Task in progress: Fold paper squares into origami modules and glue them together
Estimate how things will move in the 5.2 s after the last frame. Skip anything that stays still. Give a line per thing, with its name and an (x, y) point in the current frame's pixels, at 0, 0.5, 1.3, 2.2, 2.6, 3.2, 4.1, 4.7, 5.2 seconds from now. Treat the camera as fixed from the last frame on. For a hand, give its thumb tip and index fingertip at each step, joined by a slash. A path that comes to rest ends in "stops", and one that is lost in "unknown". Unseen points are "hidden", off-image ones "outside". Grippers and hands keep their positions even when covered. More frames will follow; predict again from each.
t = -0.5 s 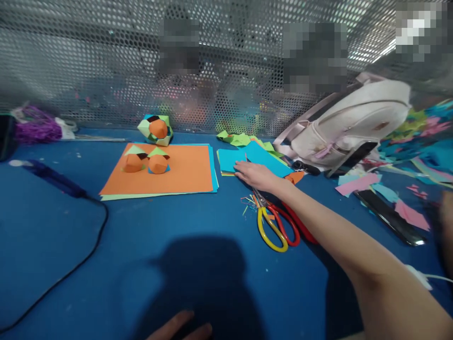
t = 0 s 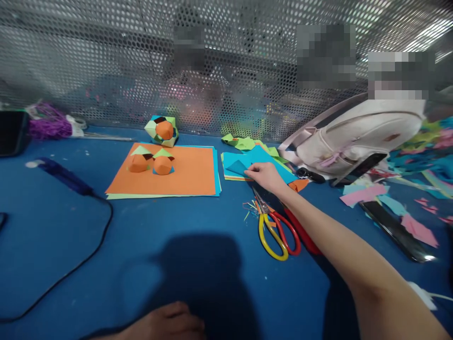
blue paper square: (239, 165) (241, 166) (204, 240) (205, 236) stops
stack of small colored paper squares: (236, 170) (236, 170) (236, 170) (236, 170) (236, 165) (238, 163) stops
right hand: (246, 170)/(248, 176) (247, 171)/(245, 174) (226, 246)/(215, 247) (240, 180)/(239, 174) (239, 178)/(237, 177) (243, 172)/(241, 174) (246, 165)/(244, 169) (244, 166)/(243, 169) (244, 169)/(244, 173)

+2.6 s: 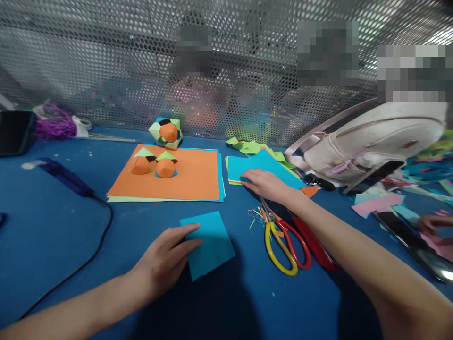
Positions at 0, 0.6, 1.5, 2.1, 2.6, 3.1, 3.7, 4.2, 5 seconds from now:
blue paper square: (208, 245) (209, 243) (209, 243) (209, 243) (209, 243) (209, 243) (213, 245) (229, 197) (231, 198)
green paper square: hidden (235, 178) (241, 177) (244, 179) (241, 182) (188, 200) (180, 224) (188, 232) (220, 295)
right hand: (243, 183)/(242, 182) (248, 176)/(246, 179) (251, 169)/(249, 173) (250, 171)/(248, 174) (249, 174)/(249, 178) (236, 215)/(239, 217) (219, 238)/(213, 229) (236, 199)/(230, 178) (231, 268)/(226, 232)

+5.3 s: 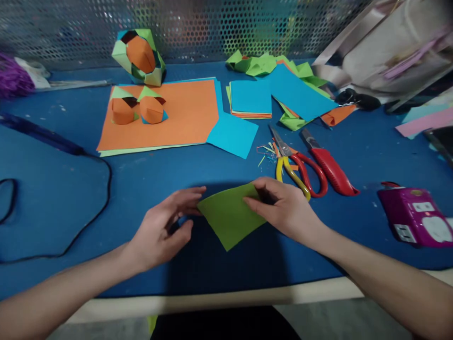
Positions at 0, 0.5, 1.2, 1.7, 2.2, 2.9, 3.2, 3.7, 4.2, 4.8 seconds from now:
green paper square: (230, 213) (224, 224) (219, 222) (220, 217) (214, 216) (217, 219) (218, 208) (224, 207) (219, 201) (219, 200)
left hand: (194, 216)/(205, 200) (195, 204)/(200, 197) (198, 200)/(200, 197) (199, 195)/(201, 199) (194, 191)/(196, 200) (197, 190)/(198, 195) (199, 183)/(198, 190) (204, 184)/(201, 186) (196, 181)/(200, 187) (193, 178)/(197, 181)
right hand: (246, 199)/(250, 199) (247, 207)/(239, 217) (238, 232)/(222, 228) (245, 217)/(223, 217) (236, 225)/(216, 223) (243, 231)/(220, 197) (241, 231)/(226, 196) (238, 211)/(228, 207) (235, 211)/(225, 206) (233, 212)/(223, 210)

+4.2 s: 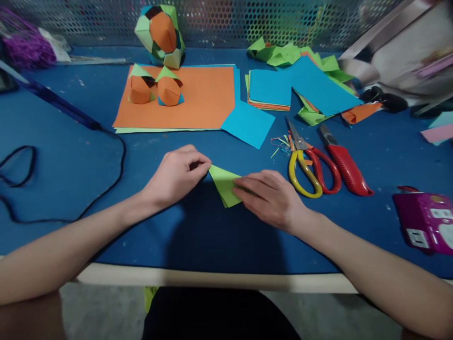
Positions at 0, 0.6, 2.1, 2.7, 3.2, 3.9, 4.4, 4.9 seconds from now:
green paper square: (229, 186) (229, 185) (229, 185) (229, 185) (229, 183) (231, 185) (230, 178) (213, 167)
left hand: (208, 163)/(211, 170) (204, 161)/(207, 165) (204, 161)/(208, 164) (202, 157)/(205, 160) (221, 210)/(225, 209) (237, 226)/(229, 208) (241, 236)/(238, 210) (244, 243)/(241, 205)
right hand: (244, 197)/(234, 192) (242, 198)/(232, 195) (247, 197)/(232, 194) (245, 200)/(233, 197) (246, 199)/(232, 195) (253, 200)/(240, 195) (236, 244)/(216, 188) (219, 235)/(200, 183)

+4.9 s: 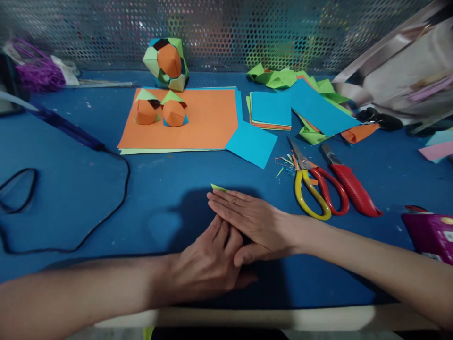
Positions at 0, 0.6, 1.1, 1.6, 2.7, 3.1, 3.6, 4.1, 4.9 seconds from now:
green paper square: (220, 189) (227, 214) (234, 196) (238, 206) (216, 188) (237, 217) (243, 209) (256, 218) (255, 189)
left hand: (255, 273)/(250, 231) (255, 275)/(243, 240) (256, 268)/(254, 235) (251, 267)/(240, 234) (250, 261)/(248, 238) (248, 261)/(240, 238) (242, 240)/(243, 236) (231, 206)/(237, 183) (237, 202)/(229, 193)
right hand: (231, 269)/(207, 206) (220, 243)/(202, 195) (232, 275)/(212, 205) (253, 258)/(244, 203) (228, 256)/(211, 203) (233, 250)/(217, 201) (256, 236)/(246, 204) (273, 199)/(264, 202) (274, 202)/(272, 178)

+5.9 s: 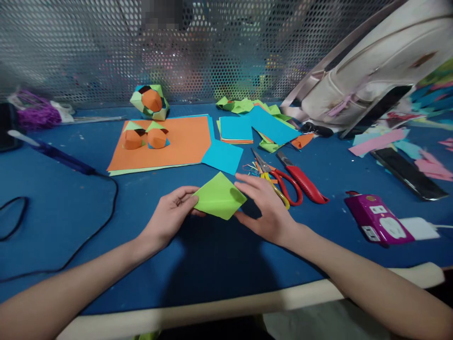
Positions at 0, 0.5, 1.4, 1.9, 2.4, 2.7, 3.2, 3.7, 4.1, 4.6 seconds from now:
green paper square: (220, 196) (213, 219) (216, 222) (218, 210) (218, 207) stops
left hand: (203, 195)/(206, 191) (205, 204)/(205, 192) (196, 211)/(202, 211) (199, 227)/(207, 219) (204, 212)/(209, 203) (205, 211)/(208, 208) (202, 210)/(210, 204) stops
right hand: (237, 210)/(229, 189) (230, 226)/(222, 226) (232, 234)/(229, 232) (233, 221)/(232, 223) (233, 209)/(232, 212) (232, 208)/(230, 210) (233, 203)/(227, 203) stops

